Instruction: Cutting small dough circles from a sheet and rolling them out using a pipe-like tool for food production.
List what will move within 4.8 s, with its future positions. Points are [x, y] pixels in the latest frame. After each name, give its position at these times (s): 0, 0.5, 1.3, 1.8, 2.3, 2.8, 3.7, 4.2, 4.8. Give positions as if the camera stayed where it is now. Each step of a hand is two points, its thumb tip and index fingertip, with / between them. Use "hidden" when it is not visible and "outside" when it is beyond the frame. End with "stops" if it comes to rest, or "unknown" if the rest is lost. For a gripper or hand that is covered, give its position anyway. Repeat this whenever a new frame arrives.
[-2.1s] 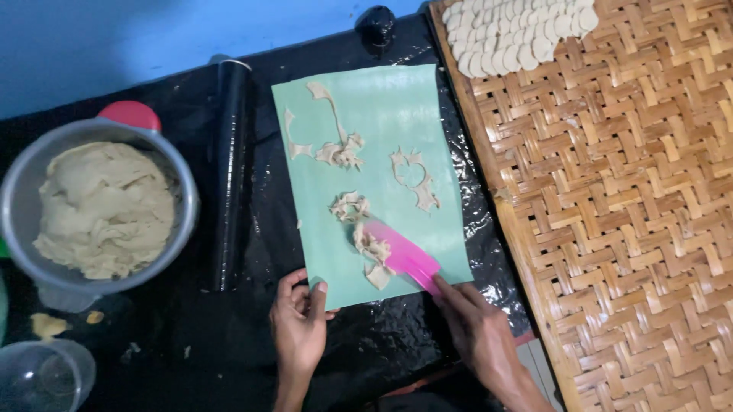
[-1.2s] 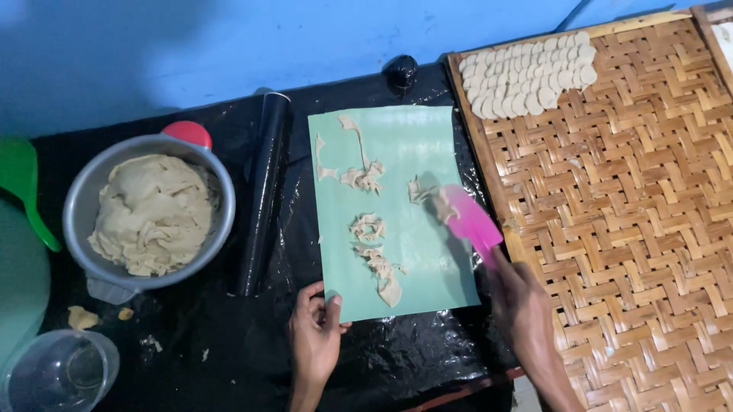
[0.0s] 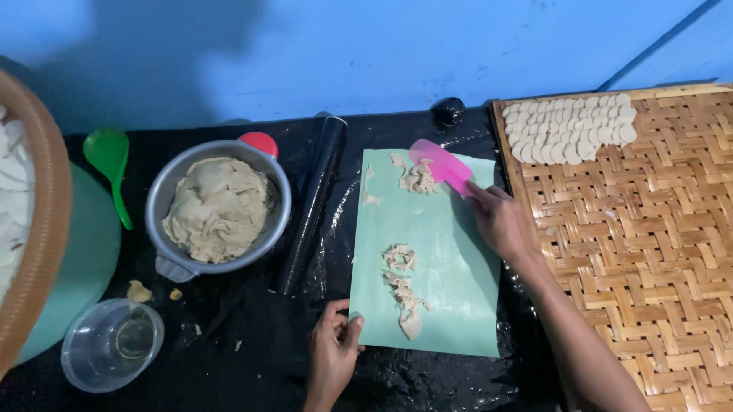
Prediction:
pink plastic spatula: [462, 179] [447, 220] [423, 169] [472, 266] [480, 307] [518, 350] [510, 294] [508, 312] [452, 306]
light green plastic sheet: [427, 250] [424, 247] [424, 249] [431, 250] [438, 235] stops
small portion of beige dough: [402, 285] [400, 269] [399, 272] [412, 287] [422, 283] [416, 284] [426, 266] [426, 255] [410, 247]
left hand: [361, 318]/[354, 306] [358, 316]/[353, 304] [358, 314]/[353, 302] [358, 313]/[354, 302] [366, 304]/[364, 294] [364, 300]/[366, 291] [367, 303]/[368, 291] [370, 303]/[369, 290] [374, 307]/[371, 293]
right hand: [472, 202]/[470, 183] [468, 236]/[448, 223] [438, 181]/[433, 168] [509, 277]/[490, 263] [497, 341]/[493, 317] [565, 370]/[529, 335] [527, 324]/[527, 308] [519, 344]/[522, 325] [508, 345]/[467, 304]

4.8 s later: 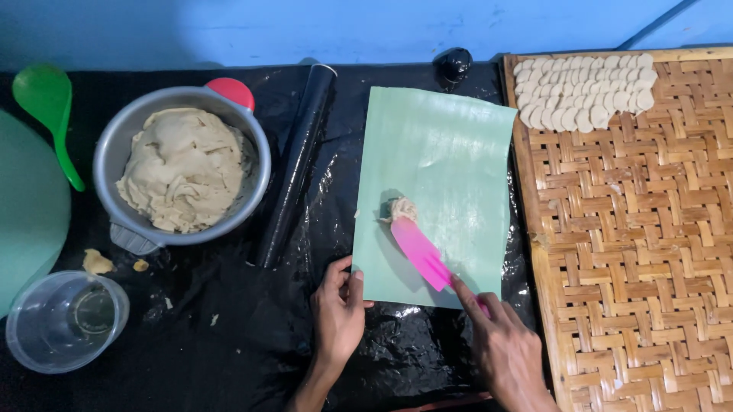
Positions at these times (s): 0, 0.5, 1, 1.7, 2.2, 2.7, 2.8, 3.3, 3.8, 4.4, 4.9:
pink plastic spatula: [440, 275] [440, 254] [441, 265] [422, 266] [552, 212] [543, 205] stops
black pipe rolling pin: [294, 166] [294, 166] [294, 166] [294, 166] [304, 163] [363, 188] [412, 231] [393, 248] [397, 281] [395, 258] [394, 236]
light green plastic sheet: [433, 197] [432, 200] [431, 206] [423, 211] [426, 226] stops
small portion of beige dough: [402, 213] [399, 221] [402, 230] [389, 235] [405, 250] [405, 250] [405, 250] [392, 244] [395, 266] [398, 260] [394, 257]
left hand: [360, 274]/[358, 260] [362, 276]/[360, 263] [362, 285]/[357, 273] [356, 293]/[348, 286] [323, 224]/[291, 194] [325, 246]/[300, 208] [334, 268]/[333, 224] [371, 269]/[359, 220] [351, 315]/[366, 274] [375, 284]/[374, 248] [389, 214]/[360, 174]
right hand: [496, 315]/[457, 274] [480, 300]/[457, 256] [462, 311]/[452, 268] [450, 296]/[443, 268] [559, 249]/[559, 242] [524, 251]/[538, 230] [507, 253]/[516, 233] [432, 239]/[441, 203] [441, 307]/[450, 268] [427, 283]/[441, 238] [424, 213]/[433, 177]

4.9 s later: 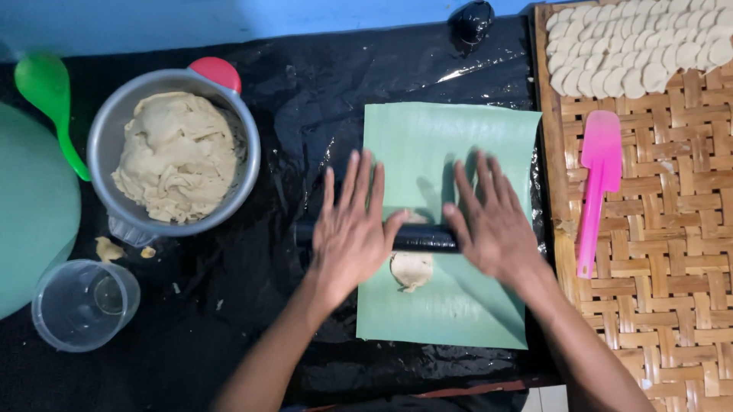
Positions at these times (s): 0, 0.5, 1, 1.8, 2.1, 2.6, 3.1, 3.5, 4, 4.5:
black pipe rolling pin: [410, 237] [409, 284] [406, 244] [404, 221] [406, 283] [408, 227] [407, 261] [409, 280] [413, 302] [408, 266]
light green plastic sheet: [447, 223] [448, 239] [446, 240] [447, 239] [446, 227] [446, 227] [446, 227] [448, 230] [452, 201] [452, 201]
small portion of beige dough: [411, 256] [411, 270] [414, 278] [413, 273] [411, 256] [411, 240] [408, 244] [415, 262] [415, 262] [416, 218]
left hand: [405, 210]/[374, 163] [394, 303]/[381, 254] [389, 263]/[385, 223] [391, 240]/[388, 202] [390, 302]/[388, 264] [404, 187]/[373, 137] [400, 269]/[372, 221] [382, 295]/[380, 258] [376, 318]/[391, 286] [399, 262]/[387, 217]
right hand: [447, 207]/[461, 162] [454, 280]/[474, 233] [449, 239]/[466, 196] [463, 193]/[482, 161] [449, 286]/[465, 246] [451, 171]/[472, 127] [456, 253]/[482, 211] [433, 355]/[432, 326] [447, 311]/[458, 276] [449, 244]/[457, 201]

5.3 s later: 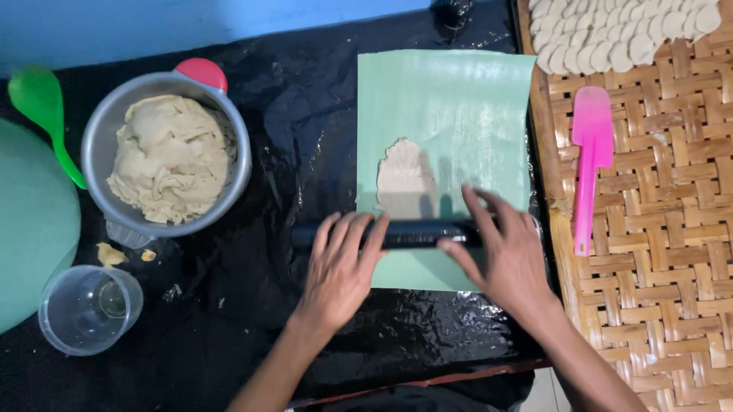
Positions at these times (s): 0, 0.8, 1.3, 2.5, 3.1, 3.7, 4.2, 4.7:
black pipe rolling pin: [408, 233] [411, 270] [413, 232] [413, 279] [417, 215] [420, 275] [421, 270] [420, 219]
small portion of beige dough: [405, 193] [408, 198] [407, 201] [403, 206] [406, 195] [409, 201] [407, 212] [407, 196]
left hand: [383, 253]/[384, 215] [387, 287]/[380, 248] [401, 243]/[381, 195] [383, 297]/[373, 259] [400, 207]/[374, 169] [365, 305]/[375, 271] [391, 293]/[385, 260] [401, 185]/[375, 140]
right hand: [442, 247]/[470, 188] [456, 299]/[462, 265] [451, 211]/[463, 169] [460, 307]/[481, 268] [455, 189]/[473, 151] [465, 307]/[477, 272] [454, 286]/[462, 249] [450, 179]/[462, 139]

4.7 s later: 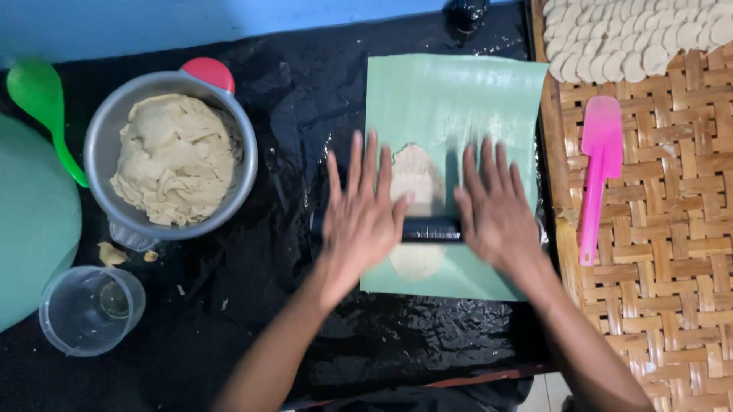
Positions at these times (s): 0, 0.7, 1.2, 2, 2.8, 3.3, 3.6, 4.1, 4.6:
black pipe rolling pin: [427, 229] [432, 283] [427, 290] [420, 204] [422, 272] [435, 298] [421, 271] [410, 226] [412, 185]
light green plastic sheet: [451, 175] [451, 175] [454, 211] [449, 191] [457, 191] [452, 215] stops
small portion of beige dough: [416, 211] [430, 289] [430, 289] [420, 220] [416, 258] [416, 258] [416, 258] [420, 245] [421, 240]
left hand: [408, 193]/[382, 146] [394, 298]/[387, 258] [395, 314]/[390, 281] [400, 168]/[376, 119] [386, 288]/[383, 259] [422, 334]/[401, 293] [405, 302]/[399, 270] [404, 226]/[373, 181] [405, 120]/[361, 72]
right hand: [459, 188]/[473, 146] [459, 322]/[469, 291] [464, 343]/[460, 318] [447, 160]/[461, 118] [460, 324]/[448, 296] [477, 316]/[474, 287] [471, 280]/[473, 246] [449, 221]/[459, 176] [442, 117]/[455, 70]

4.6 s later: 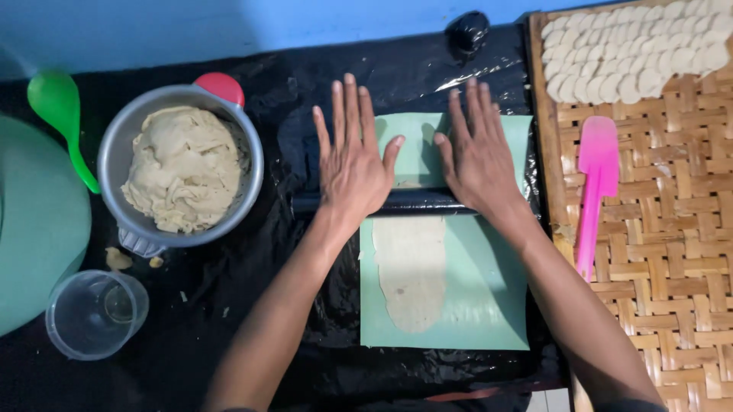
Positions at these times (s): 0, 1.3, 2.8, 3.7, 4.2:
black pipe rolling pin: [407, 201] [396, 235] [390, 189] [398, 170] [392, 152]
light green plastic sheet: [444, 231] [443, 255] [445, 265] [445, 259] [440, 252]
small portion of beige dough: [411, 256] [407, 278] [409, 279] [411, 267] [411, 264]
left hand: [402, 139]/[362, 92] [389, 253]/[376, 212] [389, 209]/[378, 176] [399, 126]/[369, 80] [387, 174]/[378, 132]
right hand: [437, 138]/[452, 94] [440, 245]/[450, 206] [449, 169]/[457, 150] [432, 123]/[438, 90] [473, 44]/[467, 38]

